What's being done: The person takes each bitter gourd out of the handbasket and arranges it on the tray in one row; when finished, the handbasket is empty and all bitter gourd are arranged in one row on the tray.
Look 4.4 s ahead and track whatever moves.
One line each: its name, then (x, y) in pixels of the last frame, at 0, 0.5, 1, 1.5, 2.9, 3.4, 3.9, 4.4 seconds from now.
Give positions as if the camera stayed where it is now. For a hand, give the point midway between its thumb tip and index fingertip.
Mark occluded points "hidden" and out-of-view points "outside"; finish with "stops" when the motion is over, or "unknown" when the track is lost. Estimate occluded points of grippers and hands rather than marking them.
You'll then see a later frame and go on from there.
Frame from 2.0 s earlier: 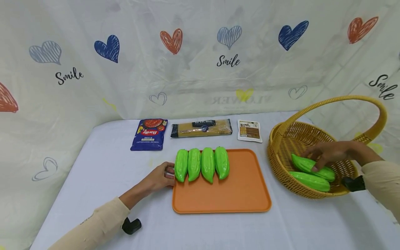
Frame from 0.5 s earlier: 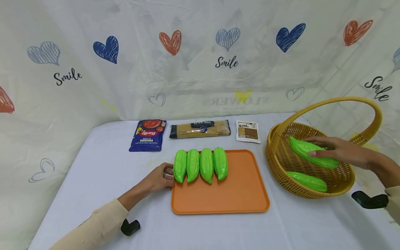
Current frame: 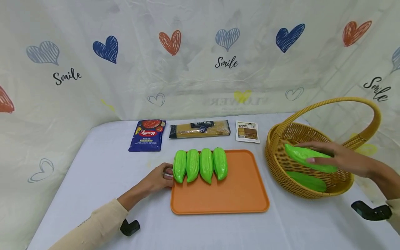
green bitter gourd: (311, 158) (308, 158) (295, 157) (276, 158) (246, 164) (241, 168) (240, 166) (236, 163)
right hand: (309, 152) (308, 154) (300, 159) (285, 158) (251, 153) (245, 158) (244, 154) (240, 148)

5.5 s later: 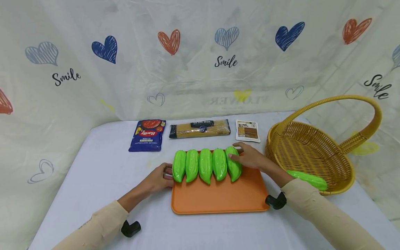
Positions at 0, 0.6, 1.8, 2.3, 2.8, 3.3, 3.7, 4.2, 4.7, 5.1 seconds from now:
green bitter gourd: (308, 180) (308, 180) (308, 180) (308, 180) (308, 180) (299, 170) (296, 166) (297, 167) (298, 160) (299, 156)
right hand: (236, 149) (240, 145) (297, 158) (300, 168) (301, 176) (297, 165) (296, 157) (300, 163) (303, 156) (305, 152)

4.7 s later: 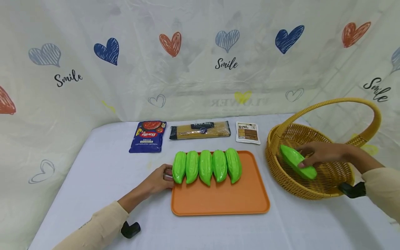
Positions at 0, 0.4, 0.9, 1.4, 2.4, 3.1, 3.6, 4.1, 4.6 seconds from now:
green bitter gourd: (298, 162) (299, 157) (304, 159) (305, 167) (276, 176) (259, 172) (251, 172) (247, 176) (245, 175)
right hand: (303, 158) (305, 154) (312, 154) (311, 161) (283, 174) (266, 172) (259, 168) (257, 170) (252, 168)

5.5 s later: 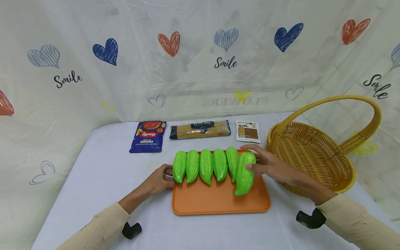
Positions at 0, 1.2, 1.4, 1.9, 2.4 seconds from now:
green bitter gourd: (245, 173) (247, 170) (249, 165) (251, 164) (248, 165)

